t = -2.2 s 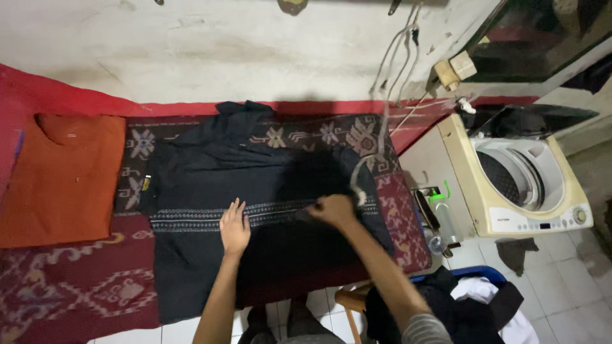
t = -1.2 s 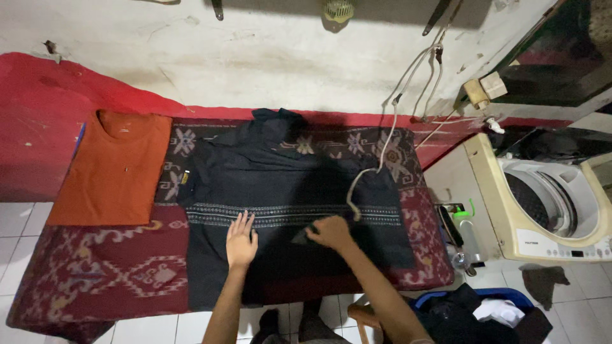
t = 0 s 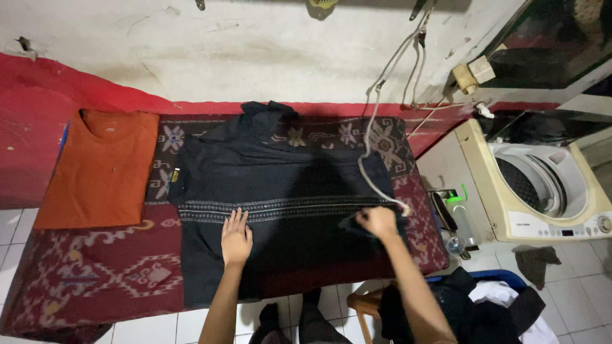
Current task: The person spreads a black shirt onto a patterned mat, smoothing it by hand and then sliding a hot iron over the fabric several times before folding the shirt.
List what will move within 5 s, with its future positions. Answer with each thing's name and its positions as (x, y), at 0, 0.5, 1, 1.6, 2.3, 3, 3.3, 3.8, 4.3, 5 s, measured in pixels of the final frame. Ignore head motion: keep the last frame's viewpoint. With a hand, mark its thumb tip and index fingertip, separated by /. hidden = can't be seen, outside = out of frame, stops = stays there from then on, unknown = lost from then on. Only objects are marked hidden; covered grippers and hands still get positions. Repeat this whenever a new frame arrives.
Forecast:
black corded clothes iron: (372, 225) (332, 241) (382, 228) (381, 237) (325, 256) (320, 252) (320, 224) (310, 227) (300, 250) (288, 231)
left hand: (247, 226)/(245, 211) (248, 225)/(246, 209) (245, 224)/(243, 210) (243, 230)/(240, 214) (244, 261)/(235, 243) (238, 260)/(233, 242) (235, 262)/(231, 245) (228, 263)/(221, 248) (227, 263)/(219, 248) (223, 267)/(218, 252)
right hand: (356, 215)/(364, 216) (318, 234)/(328, 233) (370, 218)/(379, 218) (363, 232)/(372, 233) (309, 261)/(323, 250) (302, 249)/(321, 247) (303, 220)/(319, 218) (290, 223)/(307, 219) (280, 251)/(299, 245) (269, 226)/(287, 225)

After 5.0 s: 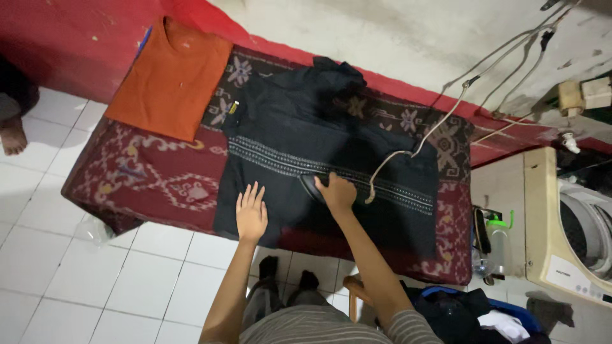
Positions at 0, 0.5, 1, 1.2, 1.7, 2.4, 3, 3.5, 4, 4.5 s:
black corded clothes iron: (331, 190) (334, 172) (344, 163) (302, 155) (372, 171) (287, 146) (277, 144) (329, 163) (295, 169) (278, 154)
left hand: (263, 203)/(262, 187) (261, 163)/(258, 145) (249, 160)/(245, 143) (247, 160)/(243, 142) (247, 161)/(242, 143) (229, 153)/(223, 149) (232, 158)/(225, 163) (231, 159)/(225, 165) (217, 164)/(216, 165) (223, 172)/(215, 176)
right hand: (314, 179)/(331, 185) (315, 163)/(332, 165) (325, 155)/(342, 157) (286, 145)/(303, 146) (357, 156)/(374, 158) (271, 134)/(287, 139) (257, 137)/(274, 134) (311, 148)/(328, 151) (279, 171)/(292, 161) (263, 157)/(277, 148)

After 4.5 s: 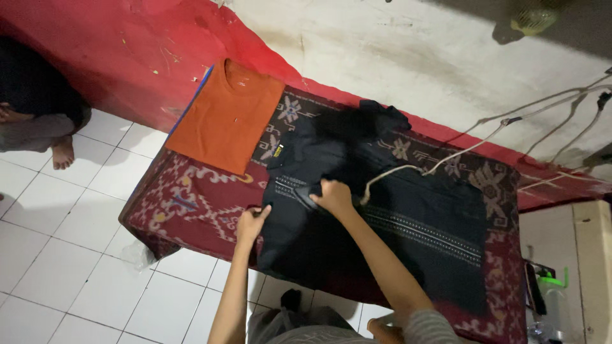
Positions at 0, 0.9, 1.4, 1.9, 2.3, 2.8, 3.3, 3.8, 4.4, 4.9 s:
black corded clothes iron: (326, 196) (323, 187) (321, 185) (322, 192) (319, 201) (306, 198) (297, 209) (295, 213) (316, 216) (340, 243)
left hand: (270, 208)/(260, 212) (274, 178)/(270, 175) (272, 177)/(271, 173) (271, 172)/(269, 169) (264, 175)/(264, 179) (275, 226)/(269, 231) (273, 232)/(270, 235) (272, 230)/(269, 233) (269, 226)/(266, 229) (260, 222)/(257, 223)
right hand: (312, 198)/(325, 189) (310, 183)/(323, 179) (308, 182)/(321, 176) (307, 190)/(321, 182) (300, 200)/(314, 195) (286, 197)/(300, 190) (277, 208)/(289, 198) (276, 214)/(287, 202) (298, 219)/(311, 210) (323, 244)/(336, 233)

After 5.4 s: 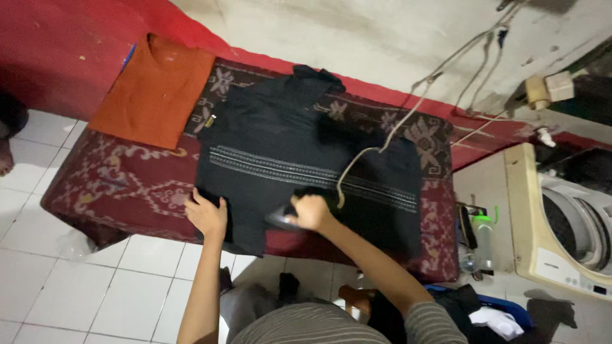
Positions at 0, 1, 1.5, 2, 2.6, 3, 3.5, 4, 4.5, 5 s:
black corded clothes iron: (300, 215) (436, 195) (448, 162) (448, 155) stops
black shirt with patterned stripe: (306, 168) (306, 168) (306, 168) (314, 170) (315, 171) (314, 174) (308, 188) (310, 194) (311, 193) (307, 186)
left hand: (223, 198)/(195, 189) (326, 165)/(324, 159) (333, 167)/(330, 161) (268, 174)/(255, 166) (224, 190)/(195, 194) (210, 189)/(201, 192) (208, 206)/(191, 208) (209, 220)/(175, 216) (220, 198)/(194, 187) (281, 160)/(271, 145)
right hand: (288, 218)/(298, 201) (438, 176)/(445, 180) (449, 161)/(449, 161) (425, 193)/(437, 195) (410, 232)/(420, 235) (430, 234)/(430, 235) (412, 241)/(421, 248) (413, 250)/(435, 243) (427, 229)/(439, 227) (393, 170)/(399, 160)

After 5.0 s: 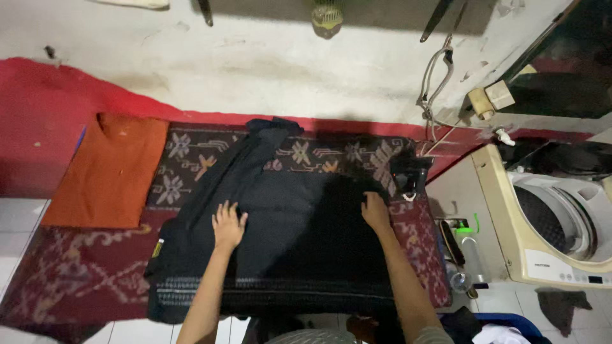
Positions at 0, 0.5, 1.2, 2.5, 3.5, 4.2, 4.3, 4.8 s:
left hand: (246, 213)/(233, 200) (277, 184)/(288, 167) (268, 177)/(264, 169) (300, 225)/(298, 203) (287, 244)/(285, 222) (298, 254)/(308, 235) (299, 254)/(308, 234) (265, 225)/(264, 205)
right hand: (361, 201)/(365, 190) (366, 191)/(368, 179) (387, 185)/(393, 184) (300, 227)/(301, 206) (311, 219)/(307, 203) (309, 172)/(314, 171) (301, 178)/(305, 175) (265, 190)/(264, 174)

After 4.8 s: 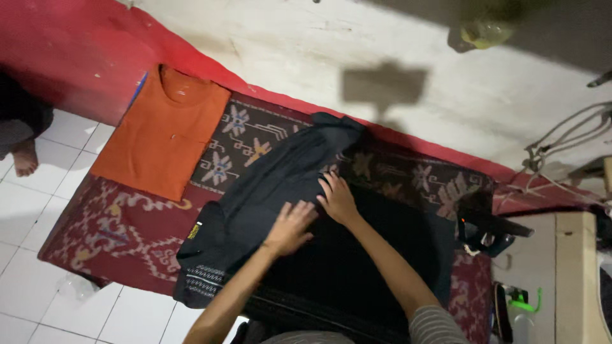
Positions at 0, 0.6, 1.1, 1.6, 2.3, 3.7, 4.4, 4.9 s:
black corded clothes iron: (489, 232) (489, 232) (489, 232) (489, 232) (491, 232) (318, 240) (324, 212) (311, 220)
black shirt with patterned stripe: (314, 244) (312, 242) (314, 245) (321, 245) (321, 245) (321, 245) (326, 240) (332, 239)
left hand: (310, 236)/(314, 213) (244, 171)/(237, 169) (233, 170)/(224, 166) (310, 226)/(306, 206) (310, 224)/(307, 203) (254, 243)/(252, 231) (236, 185)/(225, 180) (237, 178)/(229, 181)
right hand: (319, 196)/(323, 178) (315, 197)/(320, 176) (316, 198)/(320, 177) (342, 235)/(348, 213) (480, 244)/(507, 248) (304, 244)/(319, 233) (303, 202)/(321, 206) (287, 212)/(305, 215)

